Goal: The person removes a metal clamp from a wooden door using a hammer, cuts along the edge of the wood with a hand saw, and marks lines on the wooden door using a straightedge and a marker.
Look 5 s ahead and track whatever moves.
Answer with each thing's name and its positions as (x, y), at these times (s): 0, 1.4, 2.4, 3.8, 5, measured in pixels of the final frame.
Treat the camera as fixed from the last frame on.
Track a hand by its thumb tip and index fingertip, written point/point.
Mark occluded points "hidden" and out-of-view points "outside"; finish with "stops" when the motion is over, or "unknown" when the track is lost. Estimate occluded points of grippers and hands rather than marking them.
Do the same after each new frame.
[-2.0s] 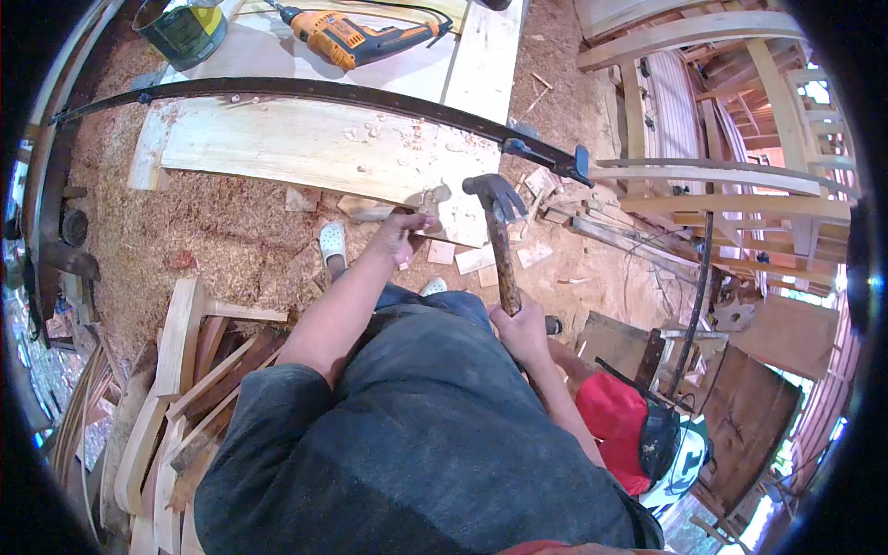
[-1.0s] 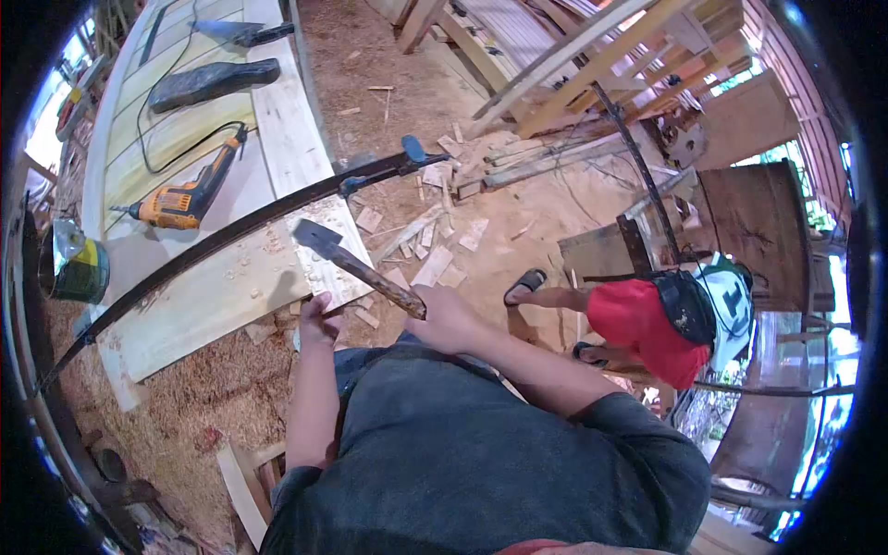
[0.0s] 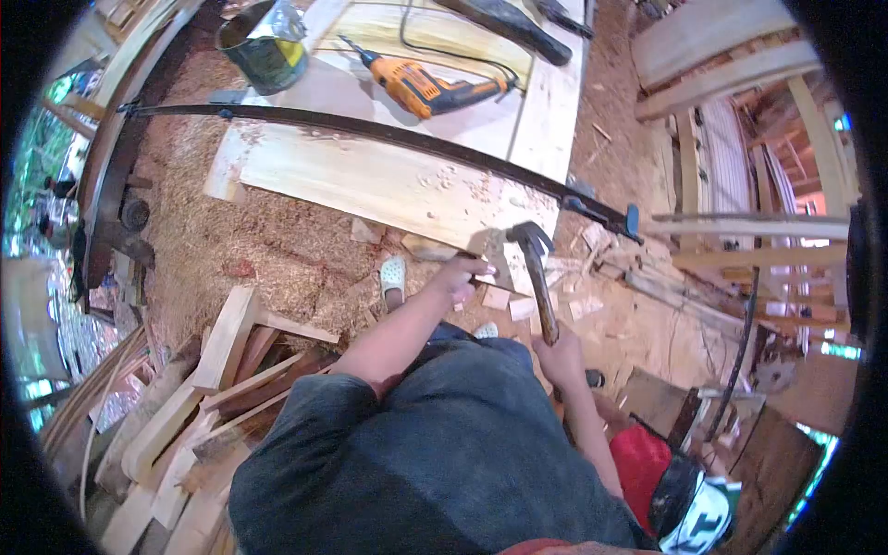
claw hammer with wooden handle: (537, 275) (555, 285) (648, 374) (723, 207) hidden
yellow and green tin can: (264, 46) (275, 25) (692, 166) (670, 103) (726, 182)
left hand: (488, 264)/(491, 264) (243, 35)/(246, 42) (695, 161)/(694, 168) (665, 98)/(663, 100) (722, 172)/(719, 172)
right hand: (535, 336)/(546, 339) (515, 337)/(524, 340) (638, 384)/(636, 379) (720, 205)/(716, 203) (718, 211)/(716, 213)

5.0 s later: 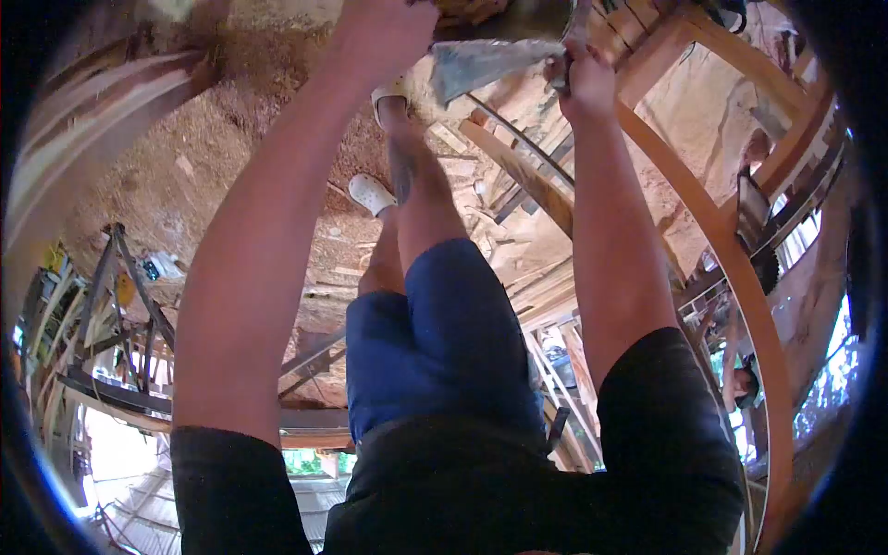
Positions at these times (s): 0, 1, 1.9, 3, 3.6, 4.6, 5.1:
yellow and green tin can: (499, 39) outside stops
long metal bar clamp: (443, 428) (443, 428) (443, 428) (435, 434) (432, 425) (437, 432) (441, 465)
left hand: (425, 3)/outside (285, 332)/(290, 326) (429, 386)/(434, 376) (481, 412)/(483, 406) (479, 411)/(475, 403) (501, 408)/(493, 403) (516, 457)/(515, 442)
right hand: (567, 37)/(563, 42) (404, 225)/(415, 224) (268, 414)/(267, 409) (490, 402)/(490, 397) (521, 442)/(519, 441) (438, 467)/(437, 463) (437, 467)/(436, 462)

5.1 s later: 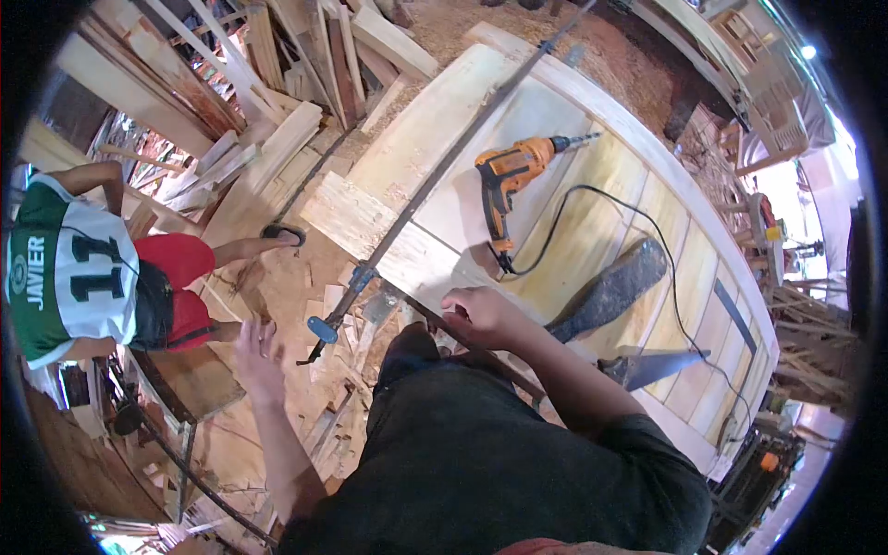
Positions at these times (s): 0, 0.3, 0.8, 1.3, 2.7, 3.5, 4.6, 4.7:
long metal bar clamp: (447, 162) (452, 145) (483, 108) (507, 104) outside outside outside outside
left hand: (238, 343)/(249, 320) (367, 310)/(349, 289) (352, 322)/(350, 311) (355, 325)/(347, 311) (428, 406)/(437, 402) (513, 483)/(507, 478) (497, 490)/(500, 483) (498, 490)/(499, 483)
right hand: (449, 317)/(449, 308) (465, 271)/(467, 263) (503, 86)/(494, 97) (512, 79)/(516, 88) unknown

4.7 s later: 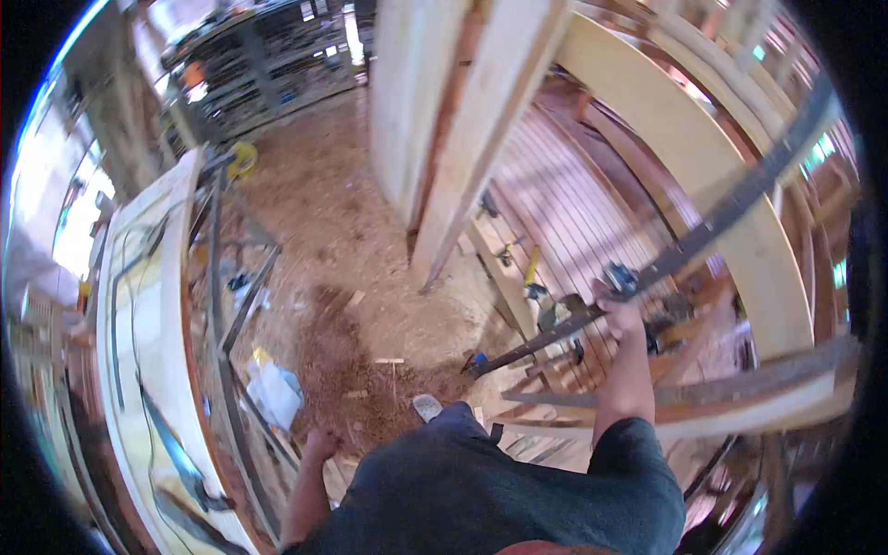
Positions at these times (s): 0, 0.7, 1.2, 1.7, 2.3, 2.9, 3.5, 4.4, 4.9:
long metal bar clamp: (604, 305) (582, 306) stops
hand saw with dark blade: (178, 451) (178, 451) (178, 451) (179, 450) (216, 509) (219, 547) outside outside outside
left hand: (342, 437)/(339, 441) (327, 534)/(333, 535) outside outside/(449, 553) outside outside outside stops
right hand: (600, 305)/(598, 282) (392, 424)/(391, 418) (253, 506)/(243, 496) (220, 513)/(199, 498) outside outside outside outside outside

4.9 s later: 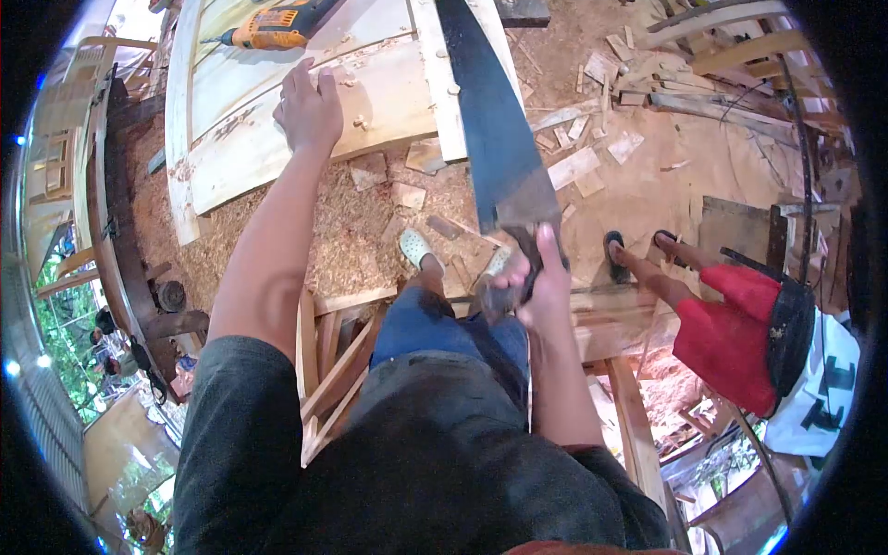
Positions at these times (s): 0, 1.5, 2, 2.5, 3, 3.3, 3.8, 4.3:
hand saw with dark blade: (497, 132) (476, 129) (468, 102) (468, 104) (458, 115) (439, 82) (461, 60) (160, 110)
left hand: (326, 73)/(309, 63) (322, 73)/(301, 63) (319, 73)/(297, 63) (320, 77)/(298, 66) (312, 81)/(291, 67) (311, 87)/(289, 72) (276, 118)/(256, 101) (173, 188)/(164, 171)
right hand: (550, 227)/(522, 247) (546, 216)/(515, 230) (545, 193)/(516, 209) (551, 197)/(524, 217) (549, 232)/(525, 253) (542, 169)/(519, 190) (577, 167)/(545, 175) (377, 315)/(390, 312)

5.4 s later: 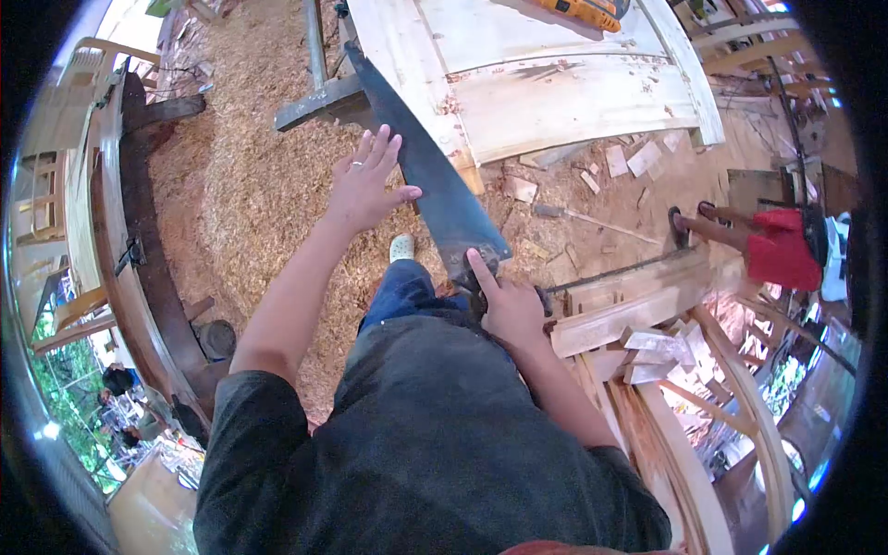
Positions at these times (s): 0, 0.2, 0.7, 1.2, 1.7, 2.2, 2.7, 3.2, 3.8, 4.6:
hand saw with dark blade: (437, 187) (452, 221) (444, 233) (440, 213) (435, 184) (428, 172) (435, 180) (440, 202) (435, 163) (442, 182)
left hand: (418, 193)/(395, 139) (432, 248)/(426, 191) (424, 239)/(420, 181) (424, 214)/(416, 155) (414, 170)/(408, 114) (409, 157)/(406, 106) (413, 168)/(413, 113) (422, 207)/(424, 153) (416, 151)/(416, 100) (425, 191)/(432, 136)
right hand: (494, 302)/(474, 253) (482, 362)/(478, 321) (470, 366)/(463, 324) (468, 345)/(459, 300) (463, 308)/(453, 260) (452, 294)/(449, 246) (461, 307)/(450, 258) (464, 338)/(457, 292) (450, 297)/(450, 241) (456, 326)/(446, 277)

